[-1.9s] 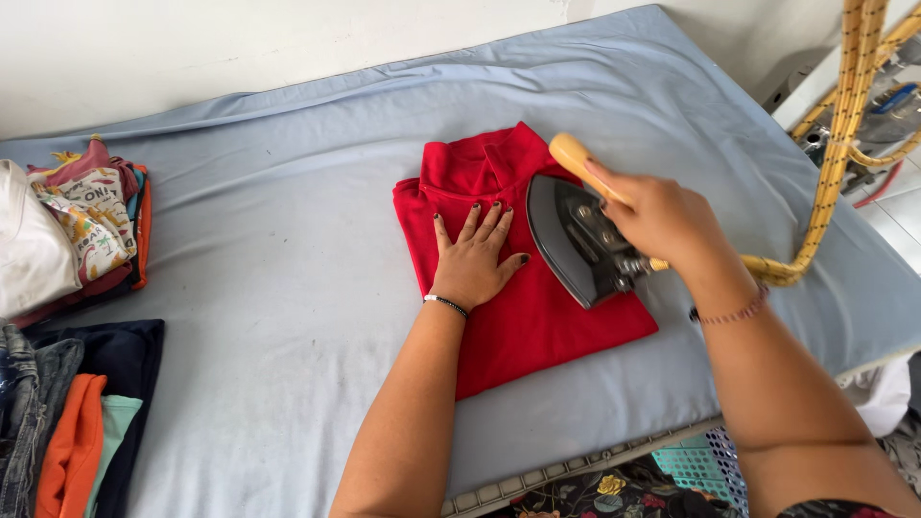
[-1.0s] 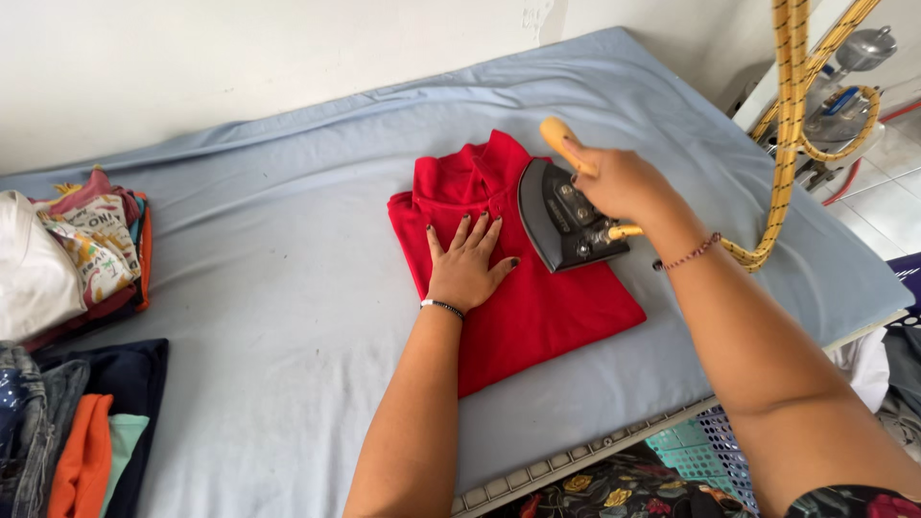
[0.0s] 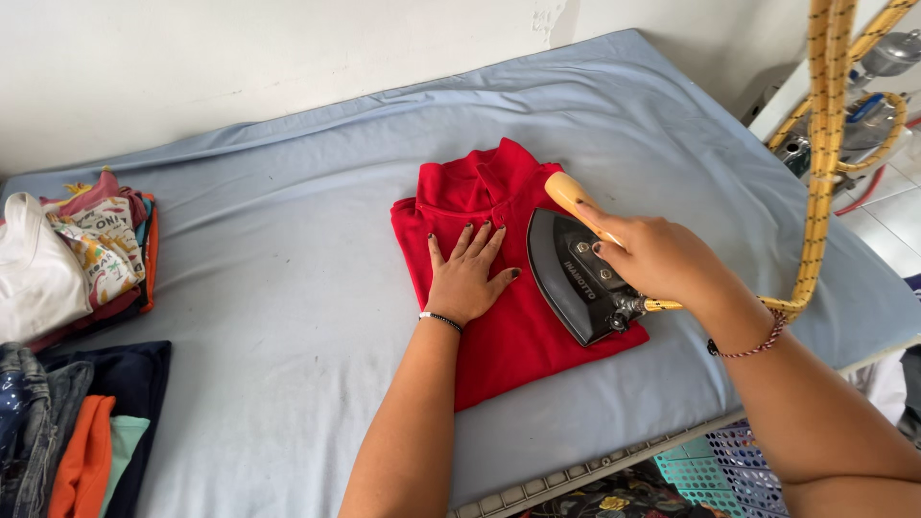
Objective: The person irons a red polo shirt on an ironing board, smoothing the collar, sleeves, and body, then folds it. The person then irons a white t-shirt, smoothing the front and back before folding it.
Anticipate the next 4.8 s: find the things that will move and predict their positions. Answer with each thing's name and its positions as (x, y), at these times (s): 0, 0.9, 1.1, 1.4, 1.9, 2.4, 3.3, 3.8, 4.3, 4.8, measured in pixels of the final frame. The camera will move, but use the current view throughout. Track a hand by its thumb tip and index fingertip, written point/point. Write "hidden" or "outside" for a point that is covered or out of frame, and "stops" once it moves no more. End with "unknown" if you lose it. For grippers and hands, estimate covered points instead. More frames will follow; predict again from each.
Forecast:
black iron with wooden handle: (581, 265) (597, 228) (594, 225) (597, 225) (582, 238) (567, 238) (456, 254) (488, 328) (481, 335) (559, 350)
left hand: (514, 271)/(498, 227) (528, 167)/(528, 170) (529, 160)/(541, 164) (521, 158)/(529, 156) (470, 236)/(470, 192) (454, 321)/(424, 265) (452, 311)/(407, 256) (422, 293)/(405, 250) (415, 274)/(397, 242) (487, 351)/(454, 259)
right hand: (604, 248)/(581, 203) (611, 217)/(590, 173) (613, 213)/(588, 170) (614, 208)/(592, 165) (604, 224)/(574, 179) (597, 227)/(569, 186) (466, 232)/(429, 200) (502, 319)/(480, 289) (500, 319)/(456, 286) (585, 347)/(544, 305)

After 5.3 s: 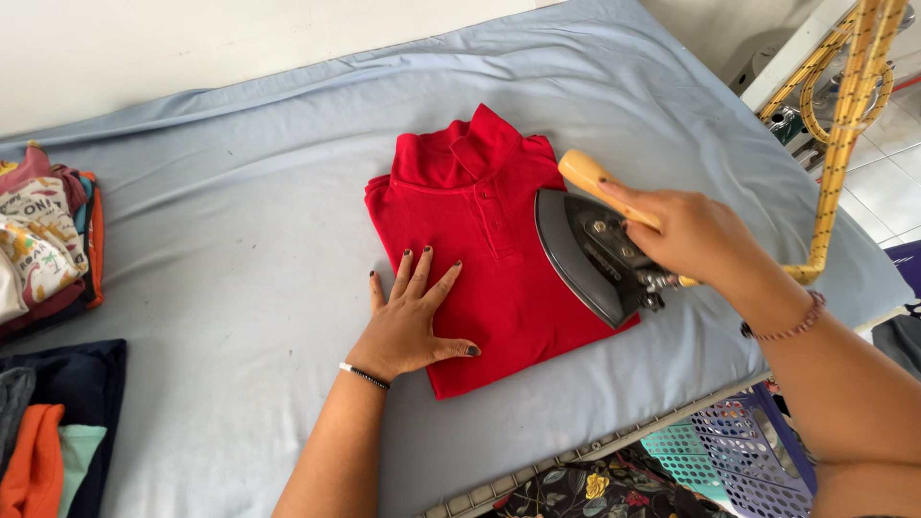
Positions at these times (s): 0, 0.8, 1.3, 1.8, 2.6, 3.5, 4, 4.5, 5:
black iron with wooden handle: (600, 242) (594, 242) (528, 186) (540, 201) (518, 167) (518, 293) (418, 216) (517, 313) (658, 273)
left hand: (479, 362)/(458, 267) (474, 364)/(455, 270) (471, 360)/(454, 268) (469, 357)/(453, 270) (462, 355)/(451, 272) (453, 343)/(403, 252) (448, 337)/(373, 250) (441, 338)/(377, 253) (435, 338)/(381, 260)
right hand: (632, 228)/(603, 183) (616, 229)/(594, 174) (547, 160)/(525, 109) (558, 183)/(529, 128) (530, 138)/(505, 83) (543, 277)/(502, 233) (414, 189)/(375, 143) (543, 302)/(491, 251) (697, 264)/(677, 212)

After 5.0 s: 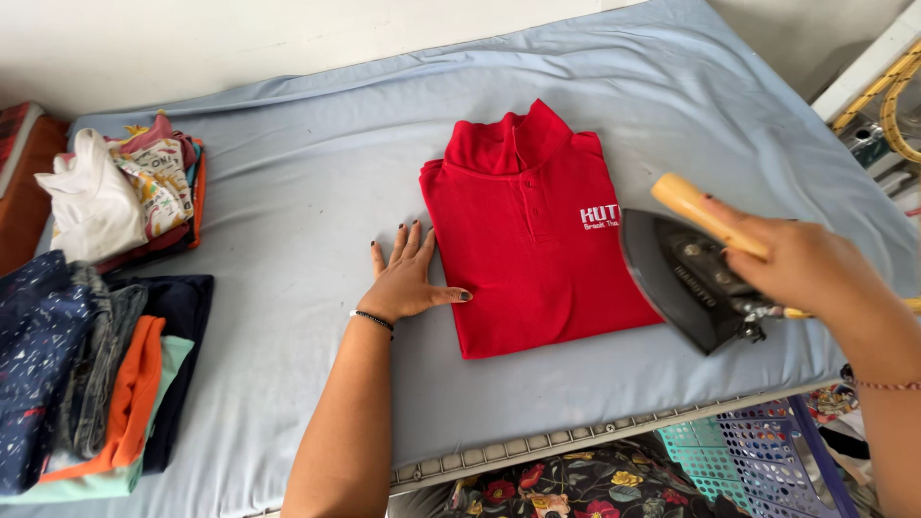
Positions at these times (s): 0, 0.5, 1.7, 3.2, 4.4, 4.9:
black iron with wooden handle: (696, 269) (715, 215) stops
red polo shirt: (535, 237) (539, 244) (406, 281) (246, 125) stops
white printed t-shirt: hidden hidden hidden (891, 348) (822, 386) outside
left hand: (472, 303)/(431, 228) (489, 329)/(449, 311) (159, 197)/(181, 171) (434, 299)/(427, 243) (692, 372)/(723, 325) (691, 379)/(722, 325)
right hand: (737, 261)/(723, 208) (632, 300)/(629, 260) (599, 61)/(569, 58) (622, 357)/(613, 321) (800, 395)/(797, 398) outside

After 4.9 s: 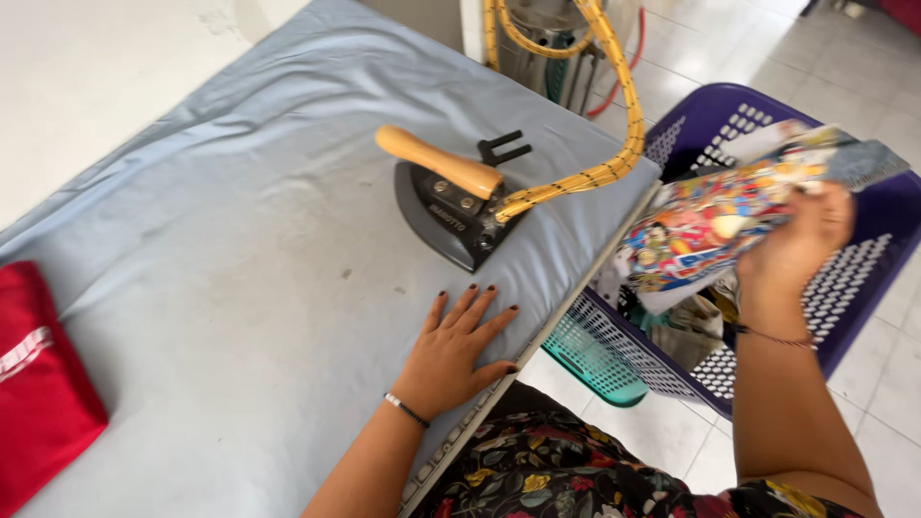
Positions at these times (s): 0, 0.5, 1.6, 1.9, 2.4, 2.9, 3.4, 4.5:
white printed t-shirt: (727, 216) hidden (242, 383) (255, 390) (212, 409) (244, 435) outside (205, 405)
left hand: (513, 369)/(512, 308) (224, 428)/(226, 284) outside outside outside/(48, 507) (213, 487)/(193, 463) outside outside

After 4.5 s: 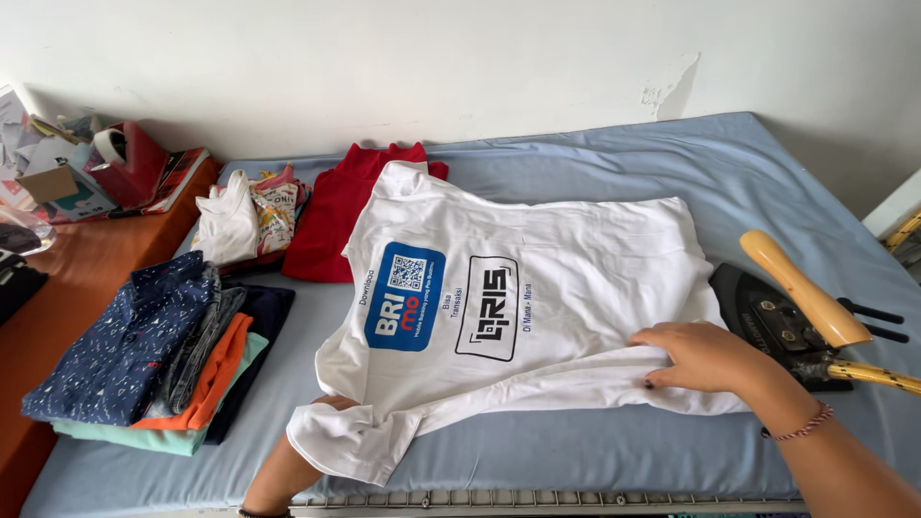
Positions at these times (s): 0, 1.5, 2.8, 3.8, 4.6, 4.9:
white printed t-shirt: (518, 309) (514, 331) (493, 312) (497, 315) (517, 327) (510, 324)
left hand: (358, 447)/(365, 416) (356, 276)/(343, 269) (434, 275)/(414, 248) (431, 275)/(408, 246) (428, 270)/(411, 247) (428, 267)/(411, 244)
right hand: (648, 380)/(634, 342) (663, 227)/(680, 197) (432, 204)/(438, 199) (436, 215)/(439, 181) (689, 190)/(701, 187) (657, 202)/(686, 163)

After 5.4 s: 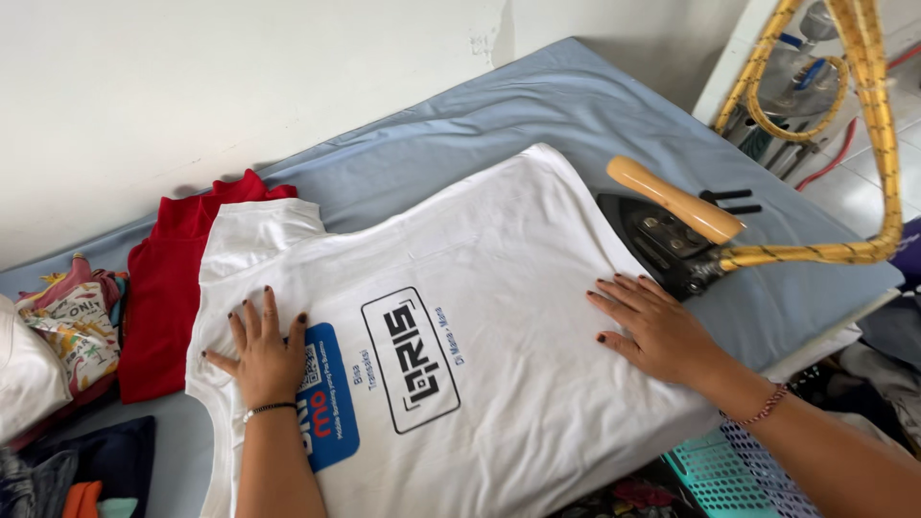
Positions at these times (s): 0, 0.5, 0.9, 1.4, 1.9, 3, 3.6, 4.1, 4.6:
black iron with wooden handle: (665, 233) (672, 243) (671, 205) (668, 190) (668, 190) (671, 175) (566, 327) (542, 340) (476, 246)
left hand: (303, 317)/(267, 289) (489, 427)/(474, 356) (539, 470)/(517, 398) (538, 471)/(512, 401) (542, 474)/(516, 403) (548, 459)/(526, 407) (537, 458)/(520, 407) (523, 454)/(511, 428) (523, 459)/(512, 435)
right hand: (600, 339)/(591, 294) (712, 259)/(724, 220) (721, 188)/(723, 154) (653, 337)/(672, 326) (653, 332)/(664, 264) (659, 180)/(662, 139) (569, 307)/(527, 279) (552, 325)/(516, 292) (474, 235)/(453, 197)

